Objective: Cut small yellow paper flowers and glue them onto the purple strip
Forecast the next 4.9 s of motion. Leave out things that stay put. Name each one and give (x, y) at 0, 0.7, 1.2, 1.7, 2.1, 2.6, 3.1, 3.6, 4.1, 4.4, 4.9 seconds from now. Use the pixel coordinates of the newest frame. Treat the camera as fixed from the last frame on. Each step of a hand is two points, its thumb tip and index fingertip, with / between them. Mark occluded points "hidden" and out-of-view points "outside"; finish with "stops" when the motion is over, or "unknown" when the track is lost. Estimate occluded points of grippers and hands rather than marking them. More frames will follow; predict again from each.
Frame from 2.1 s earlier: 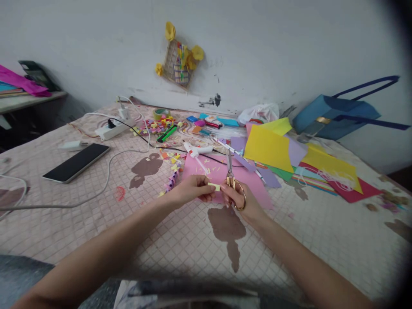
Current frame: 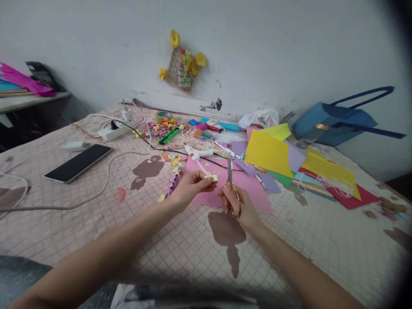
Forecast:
gold-handled scissors: (231, 185) (221, 193) (221, 193) (221, 192) (221, 192) (231, 184) (229, 183) (228, 183) (224, 187) (221, 192) (221, 193)
small pale yellow paper piece: (213, 178) (209, 171) (209, 172) (210, 171) (210, 171) (213, 181) (214, 192) (216, 200) (212, 179) (210, 176) (209, 174)
left hand: (214, 179)/(210, 182) (210, 172)/(205, 176) (210, 172)/(205, 177) (210, 172)/(205, 177) (210, 172)/(205, 176) (216, 182)/(211, 186) (218, 189)/(214, 192) (221, 198)/(219, 192) (213, 177)/(208, 182) (210, 173)/(205, 177) (208, 172)/(204, 176)
right hand: (225, 187)/(221, 197) (217, 194)/(217, 207) (216, 196)/(217, 207) (216, 196)/(218, 207) (216, 196)/(219, 207) (222, 189)/(223, 196) (220, 192)/(222, 198) (220, 192)/(223, 199) (224, 190)/(220, 204) (219, 195)/(219, 208) (218, 196)/(220, 209)

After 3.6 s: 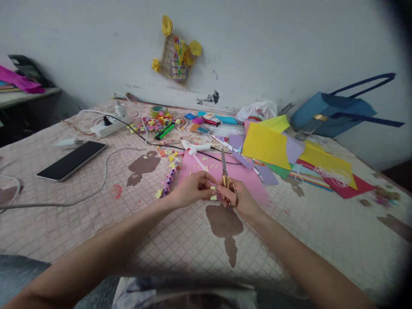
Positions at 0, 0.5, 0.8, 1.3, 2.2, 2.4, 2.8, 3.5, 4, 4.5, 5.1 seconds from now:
gold-handled scissors: (225, 177) (220, 180) (218, 185) (218, 187) (218, 187) (217, 187) (217, 187) (217, 187) (225, 177) (227, 176) (217, 188)
small pale yellow paper piece: (213, 193) (209, 173) (206, 170) (205, 168) (205, 168) (205, 167) (205, 168) (205, 169) (213, 194) (212, 182) (204, 169)
left hand: (218, 192)/(216, 186) (209, 171)/(205, 175) (206, 167)/(201, 171) (204, 166)/(200, 170) (204, 166)/(200, 169) (204, 165)/(200, 169) (204, 165)/(200, 170) (205, 166)/(201, 170) (216, 192)/(212, 194) (215, 182)/(209, 185) (205, 169)/(201, 172)
right hand: (217, 186)/(220, 192) (220, 183)/(217, 197) (216, 188)/(216, 202) (215, 190)/(218, 202) (213, 192)/(218, 202) (214, 192)/(218, 202) (214, 191)/(219, 204) (213, 191)/(220, 203) (216, 187)/(218, 192) (218, 183)/(220, 192) (214, 192)/(217, 204)

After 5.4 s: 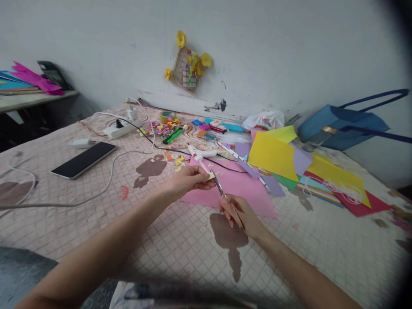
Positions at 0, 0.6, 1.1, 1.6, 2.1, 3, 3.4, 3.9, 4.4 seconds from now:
gold-handled scissors: (223, 197) (223, 196) (223, 197) (223, 197) (223, 196) (235, 184) stops
small pale yellow paper piece: (211, 176) (211, 176) (211, 175) (211, 175) (211, 176) (221, 195) (220, 197) (220, 195) (220, 193)
left hand: (211, 175)/(207, 179) (212, 176)/(208, 179) (212, 176)/(208, 179) (212, 176)/(208, 179) (212, 176)/(208, 180) (223, 190)/(218, 196) (223, 195)/(217, 197) (222, 187)/(216, 195) (222, 191)/(216, 195)
right hand: (220, 198)/(222, 212) (220, 200)/(223, 211) (221, 199)/(224, 211) (219, 200)/(223, 212) (219, 198)/(225, 213) (226, 193)/(229, 200) stops

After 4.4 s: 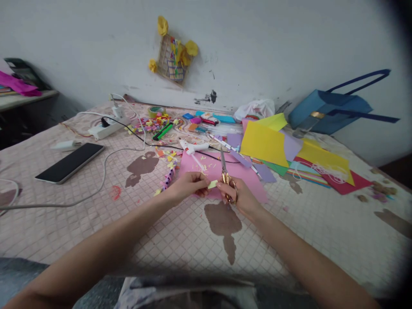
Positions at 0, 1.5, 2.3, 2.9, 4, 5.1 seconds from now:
gold-handled scissors: (225, 174) (225, 174) (214, 183) (214, 183) (213, 186) (212, 188)
small pale yellow paper piece: (212, 185) (211, 181) (197, 161) (198, 164) (197, 169) (198, 172)
left hand: (214, 182)/(208, 186) (211, 178)/(207, 180) (194, 160)/(193, 163) (200, 167)/(197, 168) (199, 173)/(194, 173) (199, 177)/(194, 176)
right hand: (217, 184)/(220, 189) (217, 183)/(217, 190) (223, 181)/(216, 207) (221, 182)/(216, 207) (218, 185)/(220, 209) (216, 188)/(218, 211)

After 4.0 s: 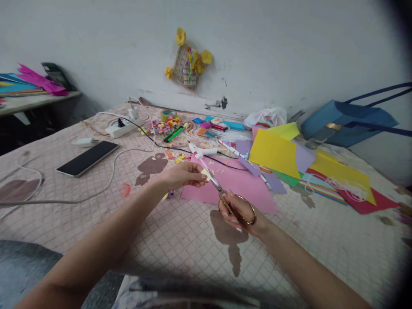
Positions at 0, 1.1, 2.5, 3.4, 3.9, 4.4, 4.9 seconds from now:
gold-handled scissors: (221, 191) (220, 194) (232, 184) (236, 181) (236, 181) (233, 182) (232, 183)
small pale yellow paper piece: (206, 173) (206, 177) (219, 190) (225, 191) (224, 192) (222, 193) (221, 195)
left hand: (208, 178)/(203, 177) (207, 182)/(202, 180) (218, 188)/(216, 190) (222, 195)/(223, 193) (224, 196)/(221, 193) (224, 199)/(218, 196) (222, 201)/(216, 196)
right hand: (226, 191)/(227, 216) (225, 194)/(225, 218) (223, 191)/(227, 197) (228, 190)/(230, 197) (227, 190)/(228, 195) (224, 192)/(227, 198) (225, 192)/(226, 198)

